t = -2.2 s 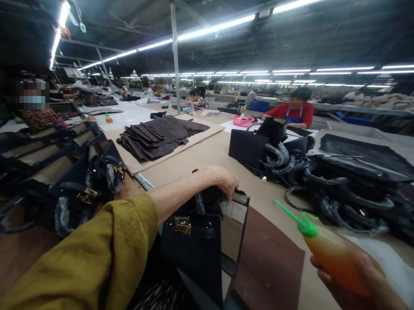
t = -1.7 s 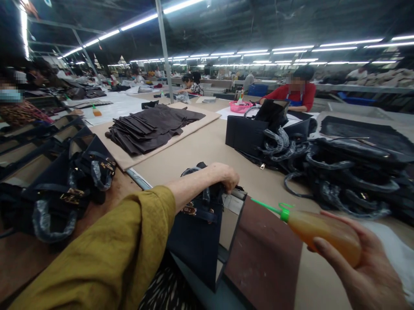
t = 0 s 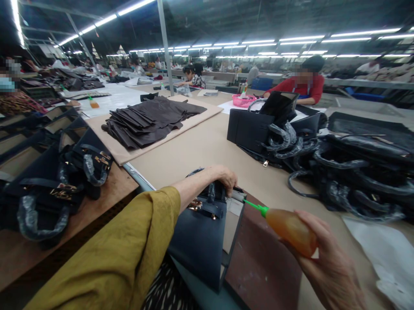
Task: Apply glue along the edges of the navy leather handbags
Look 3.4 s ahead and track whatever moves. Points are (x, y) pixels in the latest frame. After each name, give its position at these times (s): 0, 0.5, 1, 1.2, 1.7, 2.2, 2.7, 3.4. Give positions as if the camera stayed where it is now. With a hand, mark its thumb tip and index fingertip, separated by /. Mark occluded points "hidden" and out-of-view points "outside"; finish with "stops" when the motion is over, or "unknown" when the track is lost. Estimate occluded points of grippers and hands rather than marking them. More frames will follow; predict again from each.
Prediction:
glue squeeze bottle with green nozzle: (290, 230) (290, 228) (290, 231) (294, 230) (292, 237) (291, 241) (294, 233) (291, 260)
right hand: (286, 236)/(296, 213) (287, 235)/(297, 212) (284, 238)/(296, 215) (287, 236)/(300, 216) (289, 242)/(297, 221) (287, 246)/(295, 224) (287, 236)/(299, 217) (288, 266)/(294, 242)

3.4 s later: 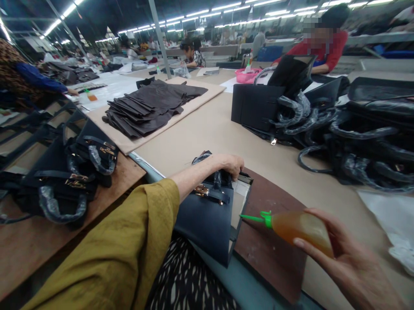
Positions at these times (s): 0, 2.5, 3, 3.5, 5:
glue squeeze bottle with green nozzle: (300, 232) hidden (284, 198) (281, 195) (280, 204)
navy leather handbag: (211, 212) (200, 184) (200, 188) (200, 190) (198, 199)
left hand: (234, 181)/(238, 178) (229, 161)/(233, 156) (228, 163)/(233, 158) (228, 164)/(233, 159) (227, 171)/(231, 168)

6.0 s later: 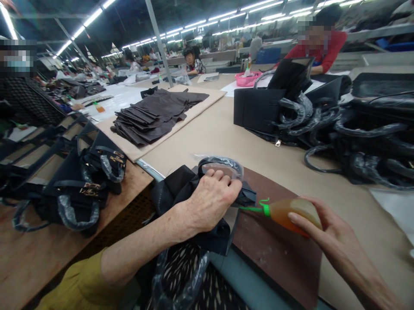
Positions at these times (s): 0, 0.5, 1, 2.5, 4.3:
glue squeeze bottle with green nozzle: (294, 215) (287, 213) (292, 222) (301, 255) (305, 268)
right hand: (290, 210)/(292, 202) (282, 211)/(290, 200) (286, 218)/(291, 206) (299, 248)/(295, 230) (300, 262)/(306, 242)

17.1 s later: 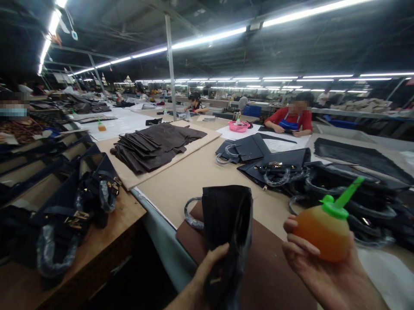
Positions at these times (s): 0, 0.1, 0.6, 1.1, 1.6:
glue squeeze bottle with green nozzle: (322, 231) (328, 228) (311, 201) (303, 207) (302, 215)
navy leather handbag: (228, 237) (235, 244) (242, 252) (240, 255) (239, 266)
left hand: (231, 251)/(235, 268) (234, 256)/(237, 270) (243, 268)/(241, 277) (229, 271)/(234, 278) (250, 303)/outside
right hand: (334, 229)/(303, 214) (337, 225)/(309, 211) (337, 195)/(289, 188) (329, 205)/(285, 194) (335, 212)/(286, 199)

